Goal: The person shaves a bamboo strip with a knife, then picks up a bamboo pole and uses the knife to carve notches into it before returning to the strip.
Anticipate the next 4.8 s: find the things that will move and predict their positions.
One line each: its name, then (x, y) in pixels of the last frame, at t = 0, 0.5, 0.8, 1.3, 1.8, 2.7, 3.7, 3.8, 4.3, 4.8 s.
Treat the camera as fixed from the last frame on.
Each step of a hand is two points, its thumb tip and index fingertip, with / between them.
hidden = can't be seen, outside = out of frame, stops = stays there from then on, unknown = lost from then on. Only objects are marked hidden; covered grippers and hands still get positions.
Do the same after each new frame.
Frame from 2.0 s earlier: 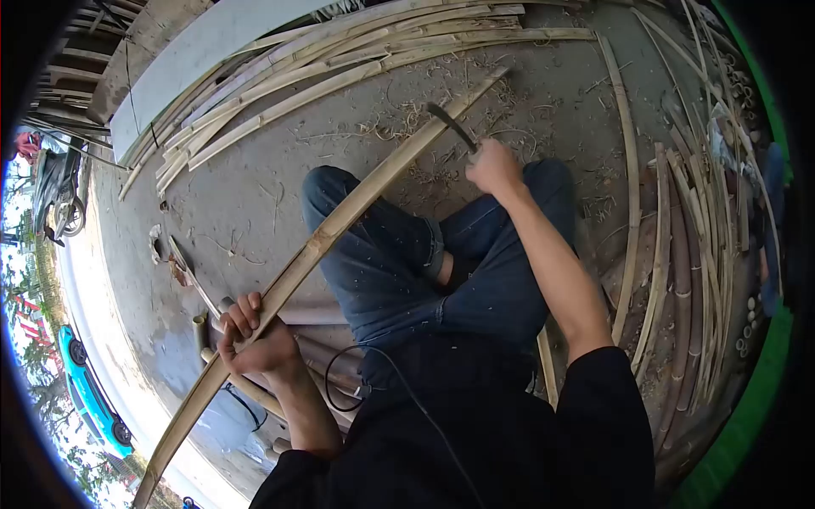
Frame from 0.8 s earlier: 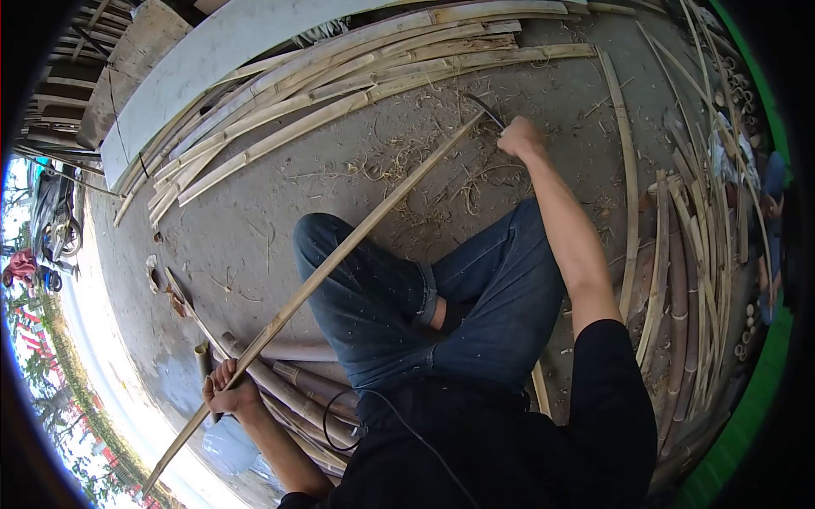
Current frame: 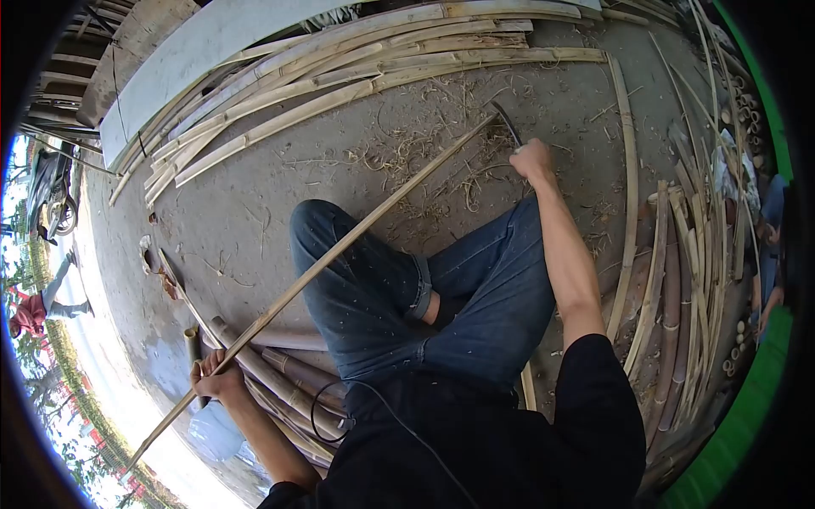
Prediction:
curved knife with wooden handle: (512, 131) (459, 159) (359, 277) (382, 276) (549, 132) (378, 244) (517, 142) (502, 145) (359, 223) (356, 210)
long split bamboo strip: (309, 275) (314, 283) (340, 293) (346, 287) (323, 304) (322, 246) (302, 270) (307, 262) (312, 277) (299, 289)
left hand: (194, 365)/(205, 377) (208, 362)/(224, 373) (248, 332)/(266, 342) (255, 321)/(274, 330) (224, 355)/(233, 358) (278, 301)/(266, 288) (261, 337)/(246, 327) (262, 333)/(248, 324) (282, 338)/(269, 338) (279, 336)/(268, 337)
right hand: (516, 158)/(522, 158) (457, 198)/(463, 194) (391, 292)/(396, 279) (417, 296)/(421, 281) (550, 155)/(560, 152) (402, 277)/(409, 254) (505, 162)/(514, 158) (487, 171)/(496, 165) (395, 243)/(401, 228) (388, 246)/(390, 227)

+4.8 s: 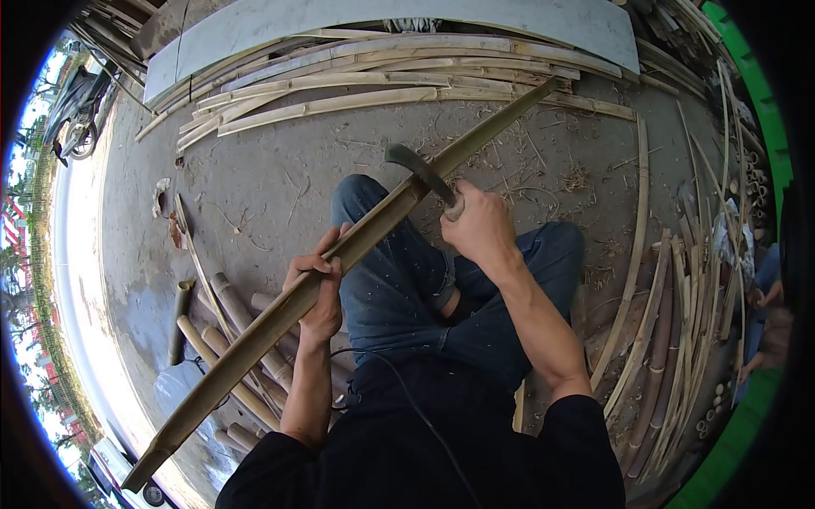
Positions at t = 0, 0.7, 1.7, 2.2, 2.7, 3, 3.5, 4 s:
curved knife with wooden handle: (430, 178) (421, 226) (521, 148) (535, 133) (522, 156) (437, 174) (503, 119) (491, 150)
long split bamboo strip: (376, 224) (394, 237) (407, 215) (389, 198) (372, 220) (357, 194) (338, 217) (320, 232)
left hand: (337, 267)/(326, 266) (358, 277)/(331, 282) (336, 285)/(313, 292) (285, 300)/(261, 297) (277, 306)/(260, 309) (244, 284)/(224, 276) (236, 284)/(220, 277) (207, 303)/(195, 297)
right hand: (452, 214)/(455, 201) (445, 254)/(449, 239) (510, 177)/(515, 173) (530, 165)/(538, 159) (522, 183)/(529, 180) (453, 205)/(460, 190) (522, 151)/(529, 147) (502, 175)/(510, 175)

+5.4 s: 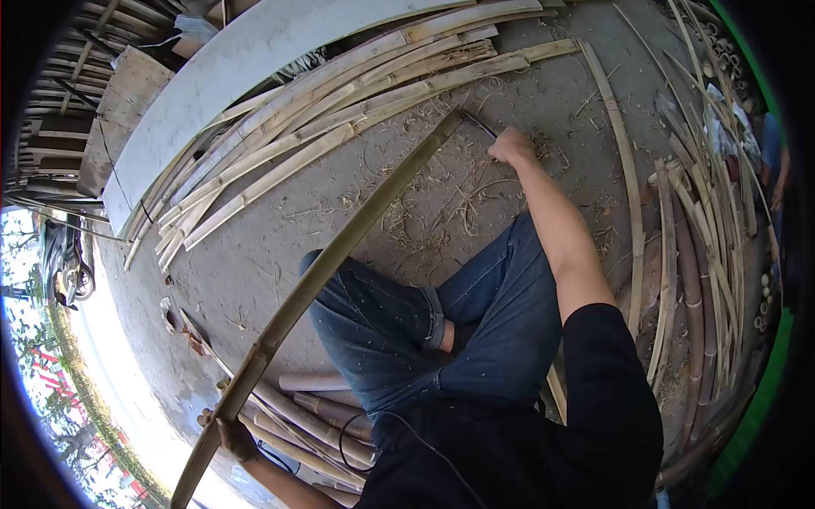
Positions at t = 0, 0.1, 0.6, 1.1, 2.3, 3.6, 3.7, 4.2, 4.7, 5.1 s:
curved knife with wooden handle: (484, 129) (485, 123) (516, 161) (525, 128) (600, 158) (611, 225) stops
long split bamboo strip: (283, 321) (279, 324) (254, 340) (237, 426) (278, 411) (289, 227) (341, 147) (622, 182) (637, 205) (637, 205)
left hand: (215, 423)/(204, 415) (211, 422)/(200, 413) (178, 446)/(179, 431) outside outside/(155, 506) (93, 411)/(94, 378) (68, 362)/(77, 326) (370, 294)/(418, 244) (461, 312)/(475, 268) (590, 425)/(614, 410)
right hand: (492, 152)/(498, 146) (501, 143)/(507, 134) (505, 180)/(511, 171) (510, 140)/(516, 132) (585, 168)/(587, 159) (541, 313)/(569, 249) (560, 277)/(578, 227) (644, 373)/(644, 372) (647, 402)/(652, 401) (679, 251)/(673, 249)

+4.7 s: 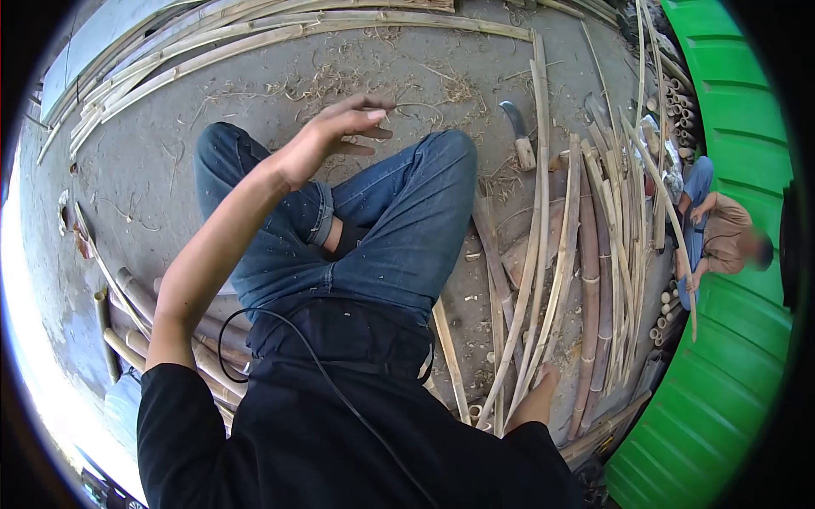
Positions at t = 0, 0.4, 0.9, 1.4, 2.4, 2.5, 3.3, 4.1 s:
curved knife with wooden handle: (520, 134) (520, 134) (517, 132) (516, 101) (491, 122) (480, 124) (361, 98) (429, 48)
split bamboo strip with greenish inner face: (248, 27) (248, 27) (248, 27) (248, 27) (263, 29) (269, 31) (261, 135) (246, 209)
left hand: (377, 109)/(392, 105) (496, 333)/(522, 317) (560, 257)/(589, 234) (538, 185)/(558, 159) (238, 42)/(240, 25) (241, 43)/(242, 25) (264, 157)/(251, 122) (253, 233)/(241, 203)
right hand: (539, 366)/(545, 367) (583, 209)/(577, 208) (519, 142)/(522, 144) (499, 137)/(515, 131) (489, 173)/(508, 162) (482, 178)/(500, 166) (359, 134)/(377, 130) (414, 100)/(421, 99)

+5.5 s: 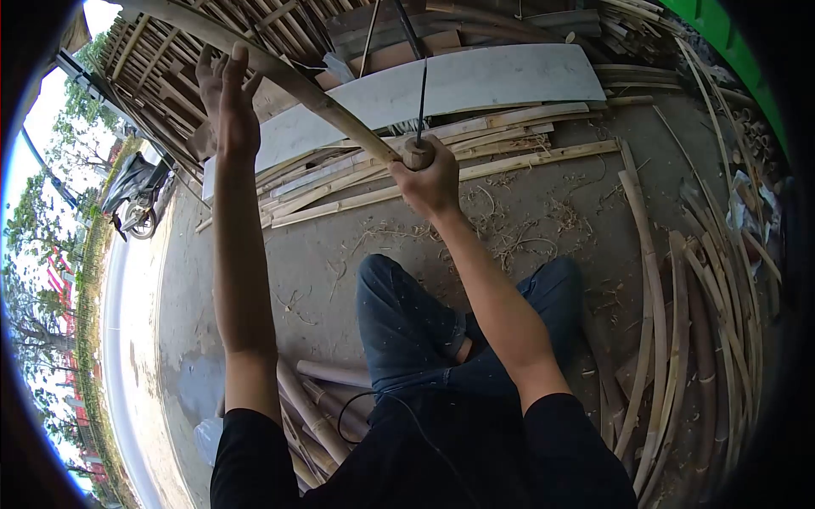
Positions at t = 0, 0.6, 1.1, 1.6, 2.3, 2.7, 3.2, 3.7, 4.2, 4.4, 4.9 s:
curved knife with wooden handle: (420, 127) (478, 214) (458, 226) (456, 211) (470, 225) (473, 230) (471, 224) (449, 220) (463, 236) (468, 238) (474, 240)
split bamboo strip with greenish inner face: (274, 70) (299, 128) (343, 154) (342, 126) (315, 131) (297, 136) (282, 142) (288, 140) (285, 154) (271, 169) (270, 184)
left hand: (237, 47)/(210, 49) (233, 53)/(232, 76) (229, 50)/(242, 86) (269, 15)/(244, 52) (231, 33)/(222, 62) (210, 59)/(208, 69) (198, 83)/(200, 99) (202, 75)/(196, 91) (192, 97)/(188, 101) (166, 122)/(169, 126) (156, 156)/(160, 143)
right hand: (397, 161)/(411, 156) (457, 238)/(470, 231) (443, 242)/(458, 240) (438, 230)/(450, 232) (454, 239)/(461, 240) (458, 236)/(466, 234) (457, 229)/(458, 235) (447, 232)/(452, 236) (456, 249)/(461, 254) (461, 251)/(465, 255) (472, 252)/(476, 249)

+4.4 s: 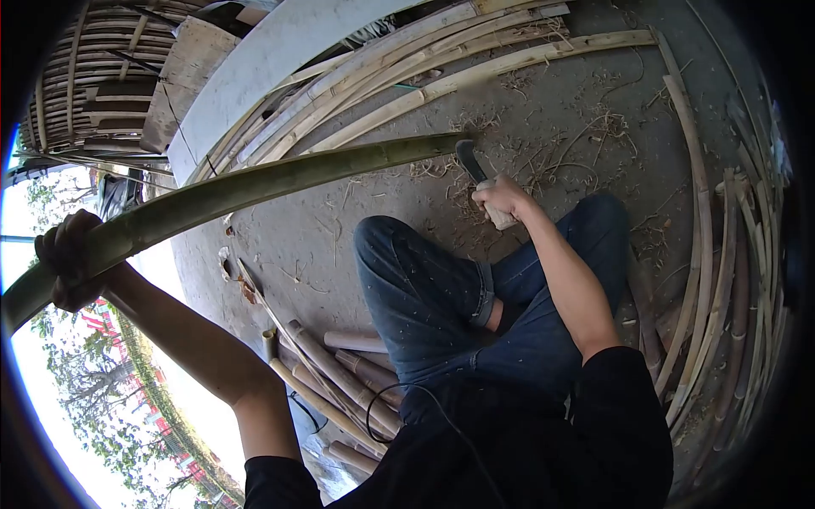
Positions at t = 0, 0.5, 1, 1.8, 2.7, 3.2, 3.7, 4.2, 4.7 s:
curved knife with wooden handle: (481, 179) (489, 178) (478, 172) (451, 172) (466, 168) (434, 146) (516, 208) (520, 176) (481, 129)
split bamboo strip with greenish inner face: (185, 207) (202, 205) (204, 185) (199, 179) (201, 195) (184, 234) (161, 305) (125, 198) (206, 53)
left hand: (49, 278)/(56, 269) (73, 287)/(68, 267) (56, 251)/(60, 243) (55, 251)/(55, 237) (79, 281)/(79, 257) (76, 301)/(81, 297) (34, 345)/(57, 334) unknown
right hand: (475, 199)/(481, 202) (489, 199)/(494, 188) (488, 192)/(495, 183) (467, 198)/(470, 194) (482, 187)/(485, 178) (434, 189)/(442, 153) (498, 257)/(517, 216) (504, 207)/(523, 185) (473, 169)/(496, 145)

